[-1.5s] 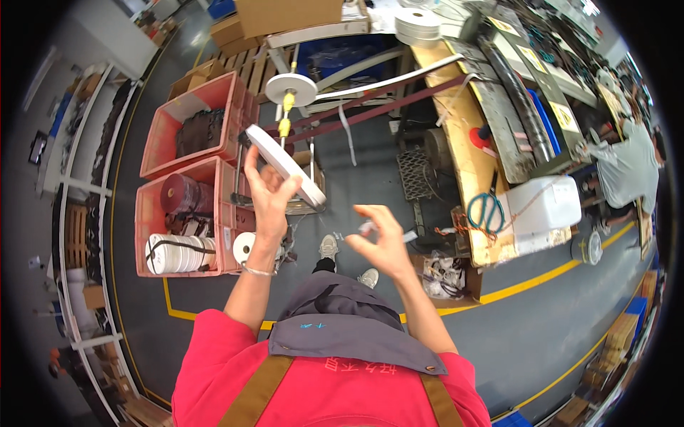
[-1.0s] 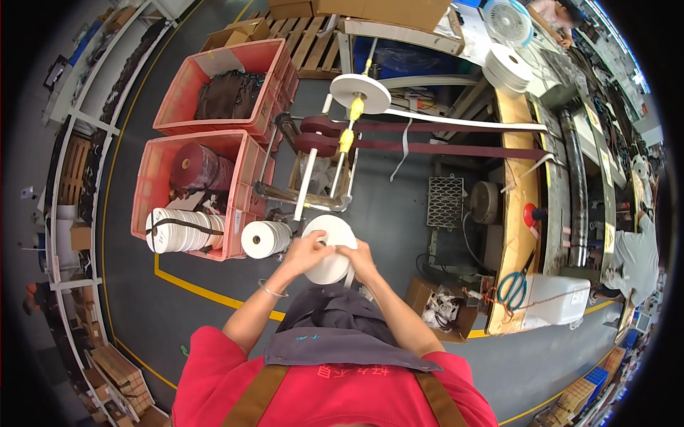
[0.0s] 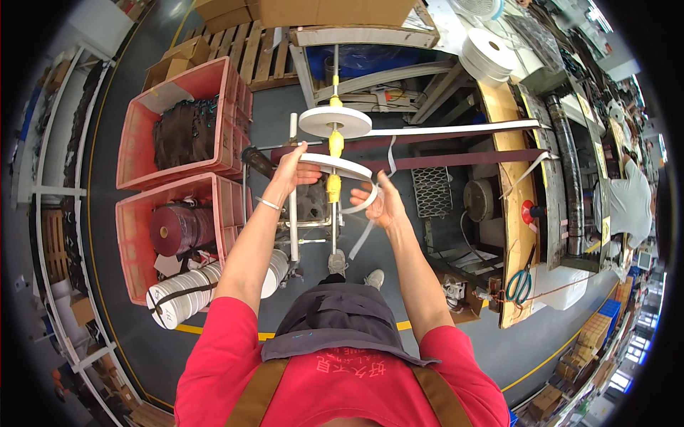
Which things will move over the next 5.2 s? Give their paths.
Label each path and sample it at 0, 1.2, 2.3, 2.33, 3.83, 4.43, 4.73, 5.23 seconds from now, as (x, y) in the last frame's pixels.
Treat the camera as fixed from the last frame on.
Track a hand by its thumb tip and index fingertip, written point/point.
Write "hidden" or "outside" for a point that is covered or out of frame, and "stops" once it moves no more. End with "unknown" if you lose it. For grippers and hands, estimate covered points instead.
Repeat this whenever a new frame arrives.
left hand: (303, 140)/(312, 155) (408, 234)/(419, 230) (383, 235)/(389, 220) (379, 232)/(384, 218) (417, 156)/(411, 156) (441, 147)/(435, 147) (446, 151)/(441, 151) (460, 178)/(455, 177)
right hand: (381, 172)/(362, 183) (440, 247)/(428, 253) (414, 227)/(409, 240) (424, 225)/(418, 237) (498, 314)/(495, 315) (490, 325)/(488, 325) (450, 328)/(447, 328) (437, 190)/(434, 184)

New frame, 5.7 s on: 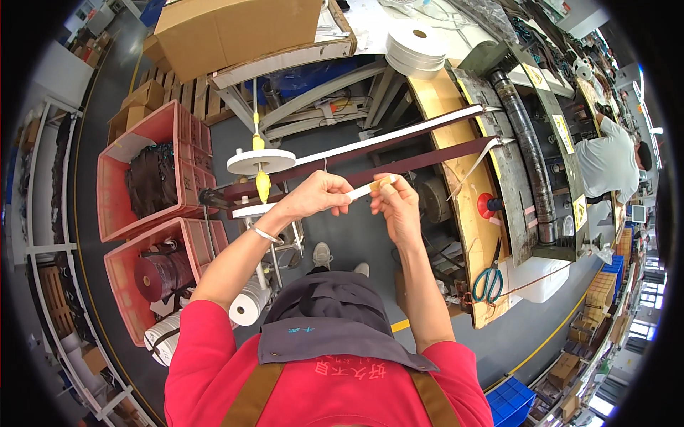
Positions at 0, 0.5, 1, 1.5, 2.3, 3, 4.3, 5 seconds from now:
left hand: (349, 200)/(354, 200) (358, 190)/(364, 190) (376, 184)/(381, 184) (363, 184)/(366, 168) (352, 200)/(356, 202) (355, 206)/(358, 203) (343, 206)/(349, 206) (347, 196)/(353, 196)
right hand: (383, 183)/(377, 180) (407, 162)/(401, 165) (407, 167)/(400, 162) (400, 201)/(406, 189) (402, 191)/(404, 180) (370, 206)/(372, 204) (372, 206)/(371, 195) (392, 200)/(391, 176)

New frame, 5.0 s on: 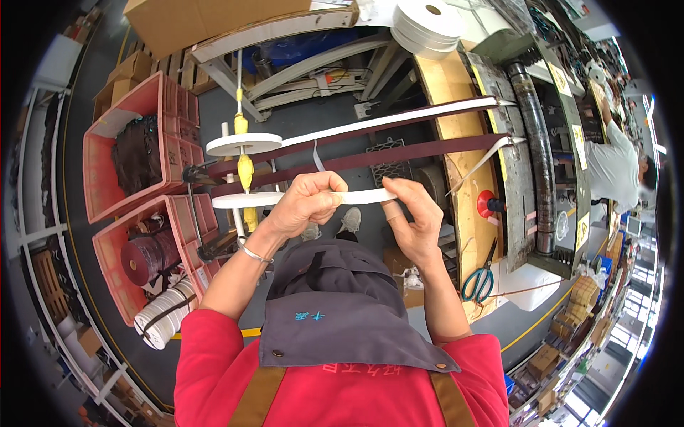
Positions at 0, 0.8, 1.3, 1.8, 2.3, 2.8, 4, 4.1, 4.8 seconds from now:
teal-handled scissors: (480, 278) (483, 273) (481, 273) (462, 278) (463, 261) (478, 267) (488, 264) stops
left hand: (337, 198)/(343, 197) (445, 200)/(443, 205) (447, 212)/(443, 216) (442, 214)/(440, 219) (445, 220)/(442, 226) (429, 177)/(430, 177) (392, 148)/(396, 147) (283, 121)/(296, 141) (376, 114)/(380, 112)
right hand: (387, 203)/(389, 178) (475, 289)/(479, 286) (474, 291)/(478, 289) (457, 272)/(445, 263) (458, 248)/(441, 251) (472, 278)/(489, 265) (460, 172)/(458, 166) (463, 178)/(461, 171) (464, 167)/(462, 161)

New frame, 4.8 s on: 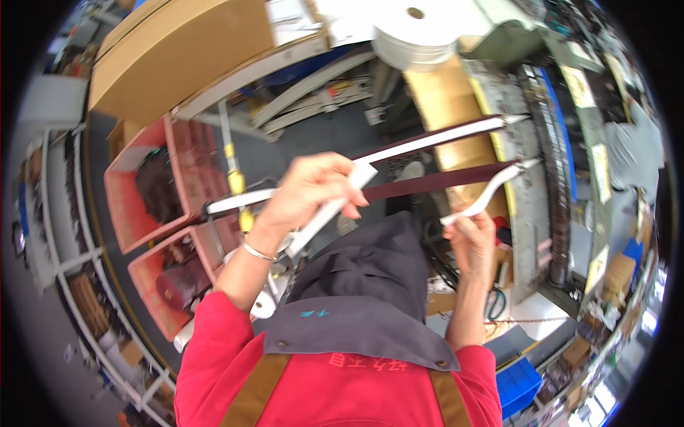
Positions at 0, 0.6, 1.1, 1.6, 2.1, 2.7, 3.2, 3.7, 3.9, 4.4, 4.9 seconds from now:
white tape strip: (487, 193) (489, 187) (488, 187) (482, 189) (449, 178) (443, 200) (445, 202) (447, 203) (447, 196) (417, 179) (419, 175)
left hand: (349, 183)/(357, 175) (439, 204)/(442, 207) (438, 205)/(442, 209) (449, 207)/(444, 215) (421, 226)/(426, 222) (403, 219)/(428, 232) (419, 263)/(410, 219) (406, 240)/(410, 229) (384, 238)/(391, 241) (370, 240)/(381, 225) (366, 247)/(376, 223)
right hand: (461, 216)/(460, 207) (464, 199)/(468, 191) (461, 199)/(465, 192) (453, 202)/(452, 194) (451, 204)/(443, 210) (416, 244)/(416, 242) (412, 246)/(414, 247) (414, 240)/(408, 235) (442, 205)/(437, 212) (382, 234)/(378, 237) (379, 232)/(376, 234)

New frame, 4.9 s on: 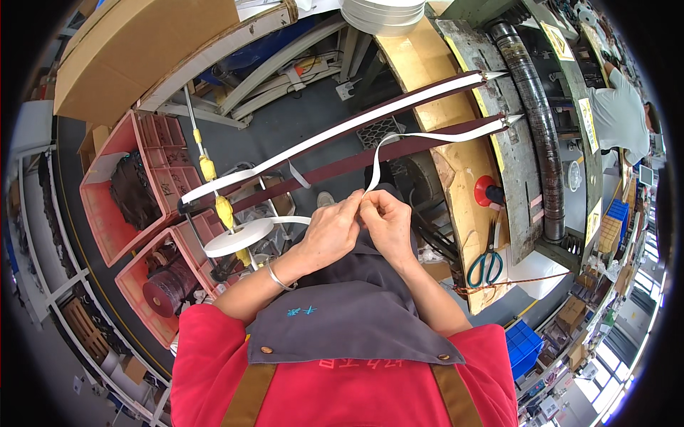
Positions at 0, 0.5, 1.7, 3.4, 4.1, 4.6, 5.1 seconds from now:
white tape strip: (400, 136) (414, 161) (412, 121) hidden hidden hidden hidden
translucent backing strip: (298, 176) (298, 176) hidden (313, 175) (337, 148) (320, 180) (287, 190)
left hand: (352, 218)/(359, 191) (346, 221)/(354, 187) (335, 139)/(336, 143) (305, 155)/(308, 168) (310, 190)/(312, 187) (308, 190)/(301, 192) (274, 216)/(246, 214)
right hand: (364, 201)/(361, 203) (362, 199)/(358, 203) (359, 224)/(359, 226) (368, 179)/(346, 157) (353, 165)/(332, 158) (355, 170)/(335, 160) (365, 222)/(358, 216)

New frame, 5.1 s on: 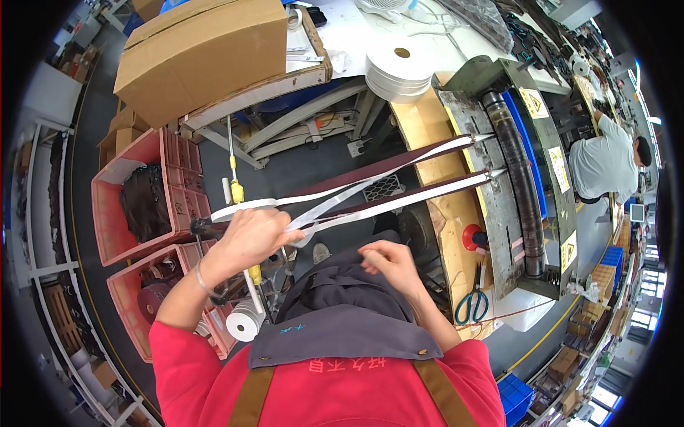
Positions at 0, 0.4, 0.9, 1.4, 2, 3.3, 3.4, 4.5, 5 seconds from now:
translucent backing strip: (315, 212) (293, 209) (275, 127) (214, 163) (259, 148) (241, 231) (239, 232) (232, 260) (246, 256)
left hand: (300, 234)/(275, 229) (270, 240)/(238, 231) (252, 111)/(240, 113) (248, 173)/(290, 153) (208, 155)/(237, 156) (197, 243)/(186, 247) (192, 240)/(183, 249) (220, 256)/(232, 261) (246, 261)/(224, 236)
right hand: (370, 253)/(364, 248) (347, 190)/(346, 187) (250, 137)/(228, 143) (196, 124)/(209, 141) (294, 68)/(289, 87) (301, 214)/(290, 206) (301, 217)/(291, 210) (267, 253)/(252, 233) (289, 232)/(278, 221)

